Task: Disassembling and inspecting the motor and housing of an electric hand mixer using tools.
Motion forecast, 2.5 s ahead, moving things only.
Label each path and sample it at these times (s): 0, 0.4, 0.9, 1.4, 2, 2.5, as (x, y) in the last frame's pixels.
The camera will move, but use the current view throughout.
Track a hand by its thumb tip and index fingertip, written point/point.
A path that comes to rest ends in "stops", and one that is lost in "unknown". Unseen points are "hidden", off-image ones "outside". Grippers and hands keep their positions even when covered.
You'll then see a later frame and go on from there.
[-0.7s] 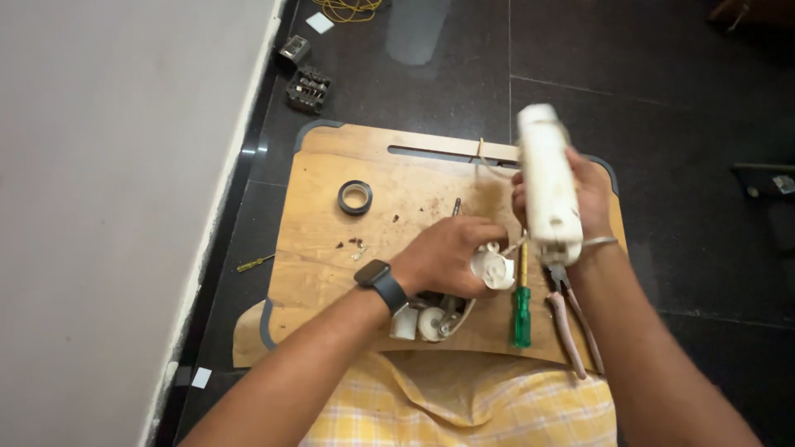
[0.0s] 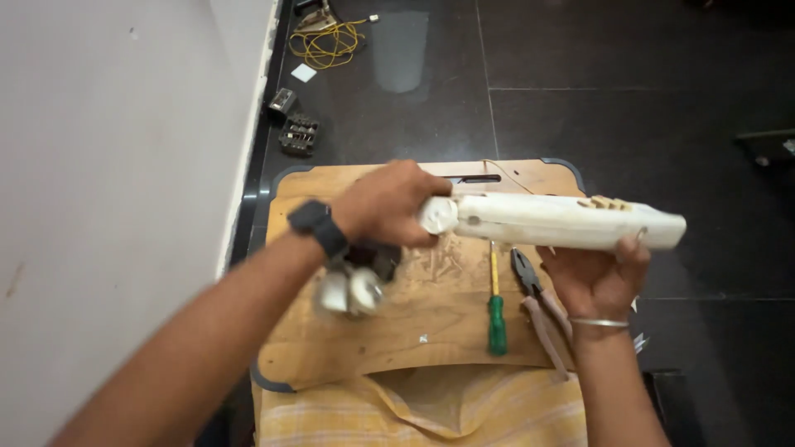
white plastic housing: (565, 221) (533, 253) (498, 205) (453, 169) (469, 167) (496, 233)
metal electric motor with white plastic fittings: (363, 267) (347, 251) (335, 296) (343, 306) (325, 274) (325, 274)
left hand: (440, 229)/(442, 205) (398, 236)/(401, 215) (385, 276)/(381, 253) (392, 284)/(399, 240) (475, 225)/(432, 180) (472, 286)/(456, 231)
right hand: (624, 241)/(601, 199) (574, 293)/(573, 254) (539, 182)/(539, 178) (440, 124)/(468, 81) (454, 130)/(502, 103) (495, 128)/(531, 135)

